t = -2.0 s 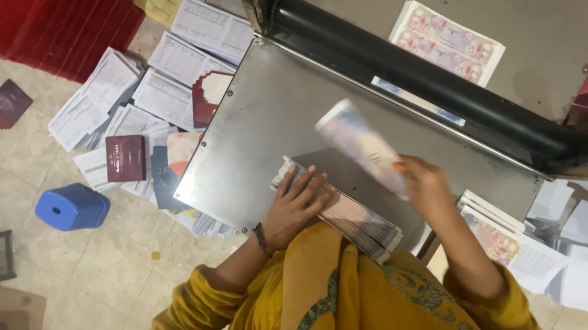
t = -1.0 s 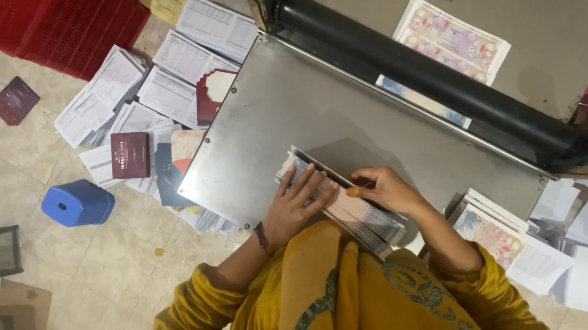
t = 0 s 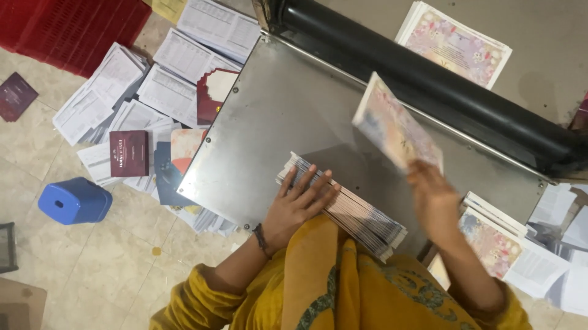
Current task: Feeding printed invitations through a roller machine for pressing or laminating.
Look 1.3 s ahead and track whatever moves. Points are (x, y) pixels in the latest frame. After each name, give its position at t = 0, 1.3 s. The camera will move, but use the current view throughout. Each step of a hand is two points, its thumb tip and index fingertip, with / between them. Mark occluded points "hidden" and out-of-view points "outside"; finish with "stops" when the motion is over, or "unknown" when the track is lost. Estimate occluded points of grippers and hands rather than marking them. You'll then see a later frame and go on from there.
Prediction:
right hand: (411, 177)/(405, 168) (389, 193)/(386, 187)

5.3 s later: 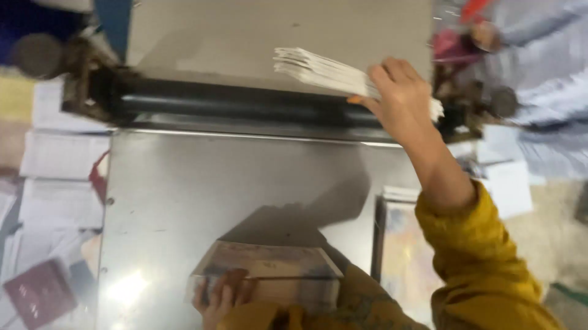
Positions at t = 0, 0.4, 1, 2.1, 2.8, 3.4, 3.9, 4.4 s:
thick stack of invitation cards: (268, 278) (268, 297) (269, 306) (264, 311) (268, 306) (264, 308) (267, 305) (267, 304)
bundle of floral invitations: (354, 82) (477, 295) (406, 318) stops
floral invitation card: hidden hidden hidden (299, 189) (235, 246) (235, 246) (235, 246) hidden
cream invitation card: hidden hidden hidden hidden (291, 195) (300, 114) stops
cream invitation card: hidden hidden hidden hidden hidden hidden (305, 196) (314, 162)
left hand: (238, 293)/(242, 282) (250, 295)/(250, 285) (249, 300)/(254, 291) (250, 313)/(256, 293) (255, 310)/(259, 290) (254, 309)/(259, 292) stops
right hand: (354, 102)/(379, 80) (493, 270)/(497, 260) (371, 268)/(379, 242) (330, 189)/(326, 178) (324, 222)/(318, 212) (292, 241)/(291, 223) (326, 223)/(322, 213) (298, 222)/(294, 215)

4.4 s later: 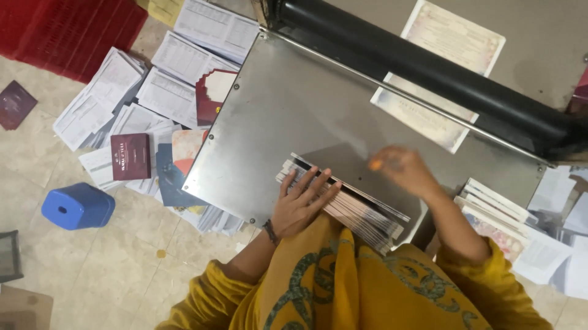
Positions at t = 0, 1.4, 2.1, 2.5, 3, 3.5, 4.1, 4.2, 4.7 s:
cream invitation card: hidden (390, 120) (446, 44) (446, 44) (446, 44) hidden hidden hidden hidden
cream invitation card: hidden hidden hidden (349, 157) (415, 117) (448, 41) (448, 41) (448, 41) hidden
cream invitation card: hidden hidden hidden hidden hidden (349, 166) (401, 127) (414, 114) (422, 97)
right hand: (382, 162)/(380, 156) (411, 168)/(404, 158) (363, 181)/(359, 169) (391, 180)/(380, 173) (411, 150)/(411, 139) (376, 187)/(366, 178) (407, 162)/(406, 153) (412, 146)/(414, 138) (392, 178)/(384, 168)

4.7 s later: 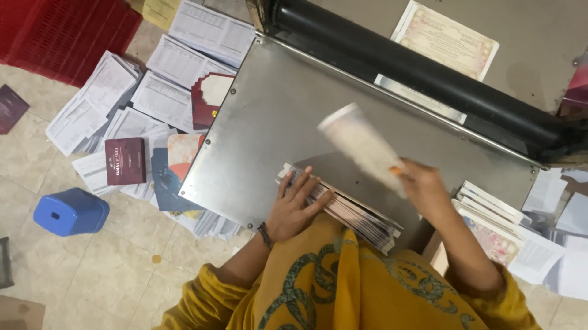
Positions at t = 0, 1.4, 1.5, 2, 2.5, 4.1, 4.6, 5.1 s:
thick stack of invitation cards: (340, 209) (337, 208) (337, 207) (336, 208) (346, 206) hidden hidden (330, 188)
small bunch of cream invitations: hidden (462, 34) (462, 34) (462, 34) (462, 34) (454, 37) (465, 30) outside
left hand: (327, 201)/(337, 191) (323, 209)/(331, 190) (321, 207)/(329, 191) (326, 217)/(326, 194) (329, 209)/(341, 195) unknown
right hand: (393, 179)/(385, 169) (365, 208)/(358, 203) (364, 211)/(356, 204) (366, 213)/(360, 208) (379, 199)/(370, 200) (467, 59)/(490, 65) (501, 30)/(515, 41) outside

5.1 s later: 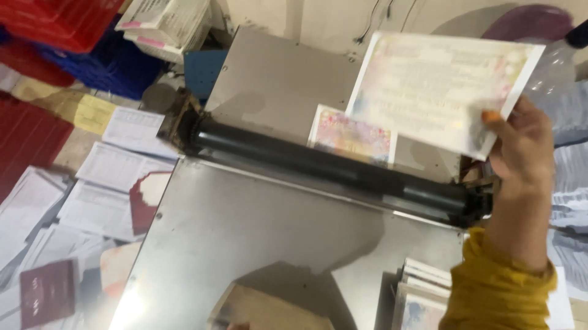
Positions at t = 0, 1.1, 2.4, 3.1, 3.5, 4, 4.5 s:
thick stack of invitation cards: (266, 312) outside outside outside outside outside outside
small bunch of cream invitations: (441, 92) outside hidden hidden hidden hidden hidden
floral invitation card: hidden hidden hidden (289, 293) (305, 256) stops
floral invitation card: hidden hidden hidden hidden hidden (280, 309) (318, 238)
left hand: (269, 316)/(269, 315) outside outside outside outside outside/(268, 323) outside/(265, 328)
right hand: (486, 109)/(490, 87) outside (299, 298)/(300, 282) (332, 279)/(328, 266) (318, 250)/(321, 234) (290, 317)/(288, 319) (334, 280)/(325, 265)

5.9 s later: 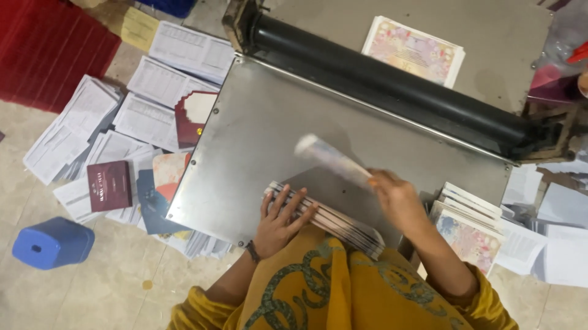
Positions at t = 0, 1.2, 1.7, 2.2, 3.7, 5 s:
thick stack of invitation cards: (326, 220) hidden hidden hidden (323, 232) (320, 227)
floral invitation card: (335, 162) (396, 66) hidden hidden hidden hidden
bundle of floral invitations: (413, 52) (412, 39) (412, 34) (484, 29) (459, 259) (459, 259)
floral invitation card: hidden hidden hidden hidden (323, 211) (378, 124)
right hand: (371, 187)/(362, 176) (414, 29)/(421, 25) (404, 28)/(420, 28) (460, 65)/(498, 58) (341, 222)/(339, 215) (335, 211)/(333, 194)

